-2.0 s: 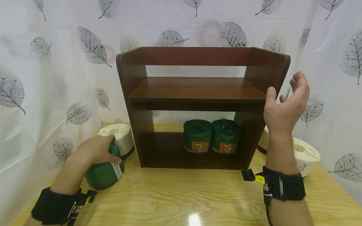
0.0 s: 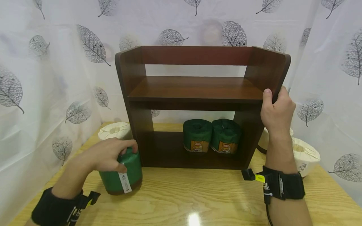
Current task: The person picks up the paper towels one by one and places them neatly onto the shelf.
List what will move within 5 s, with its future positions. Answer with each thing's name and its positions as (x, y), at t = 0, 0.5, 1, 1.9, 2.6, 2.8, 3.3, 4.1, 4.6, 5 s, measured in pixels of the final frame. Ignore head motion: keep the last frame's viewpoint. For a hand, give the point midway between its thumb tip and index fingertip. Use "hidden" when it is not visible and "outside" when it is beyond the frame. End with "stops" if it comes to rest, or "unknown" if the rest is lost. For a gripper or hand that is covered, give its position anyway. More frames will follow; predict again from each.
green-wrapped paper roll: (121, 172) (133, 176) (144, 176) (159, 155) (167, 139) (166, 137) (167, 138) (167, 139) (166, 138) (164, 137)
left hand: (130, 162) (137, 171) (146, 175) (158, 156) (170, 136) (171, 132) (172, 135) (177, 132) (174, 136) (164, 138)

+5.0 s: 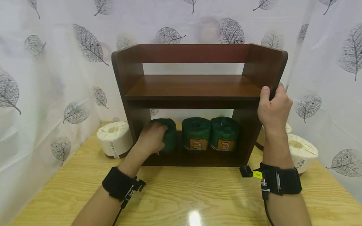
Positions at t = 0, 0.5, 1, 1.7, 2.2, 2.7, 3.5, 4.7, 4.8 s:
left hand: (163, 137) (160, 135) (169, 129) (167, 136) (161, 137) (167, 130) (166, 132) stops

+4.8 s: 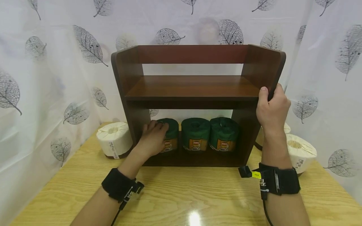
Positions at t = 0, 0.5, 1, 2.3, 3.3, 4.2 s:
cream-wrapped paper roll with cartoon print: (115, 140) (115, 140) (115, 140) (115, 140) (116, 140) (113, 124)
left hand: (165, 134) (163, 135) (166, 126) (120, 122) (123, 132) (120, 114)

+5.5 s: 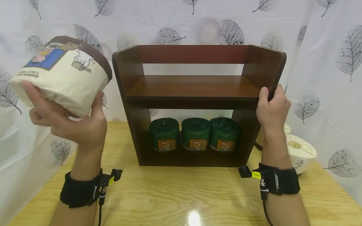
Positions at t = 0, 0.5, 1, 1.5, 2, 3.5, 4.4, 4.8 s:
cream-wrapped paper roll with cartoon print: (63, 75) (61, 75) (127, 90) (145, 94) (146, 96) (156, 70) (161, 70) (161, 69)
left hand: (63, 90) (63, 102) (124, 111) (149, 106) (152, 111) (158, 79) (170, 93) (165, 91)

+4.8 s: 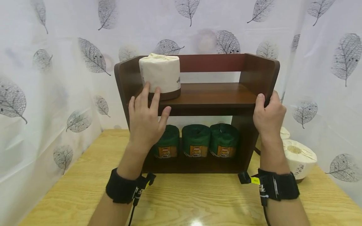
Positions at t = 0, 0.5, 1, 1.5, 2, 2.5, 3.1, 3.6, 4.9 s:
left hand: (164, 98) (161, 91) (166, 71) (171, 67) (167, 65) (169, 60) (165, 65) (173, 67) (161, 68)

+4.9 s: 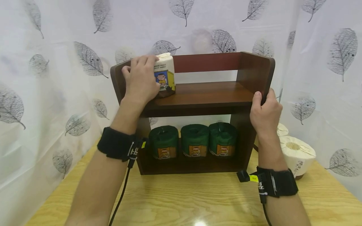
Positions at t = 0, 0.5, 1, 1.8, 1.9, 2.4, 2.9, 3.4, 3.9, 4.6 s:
left hand: (156, 69) (149, 65) (129, 86) (124, 106) (126, 108) (131, 120) (134, 126) stops
right hand: (260, 91) (261, 92) (260, 92) (260, 91) (259, 92) (260, 90) (260, 90) (260, 90) (260, 97) (281, 105)

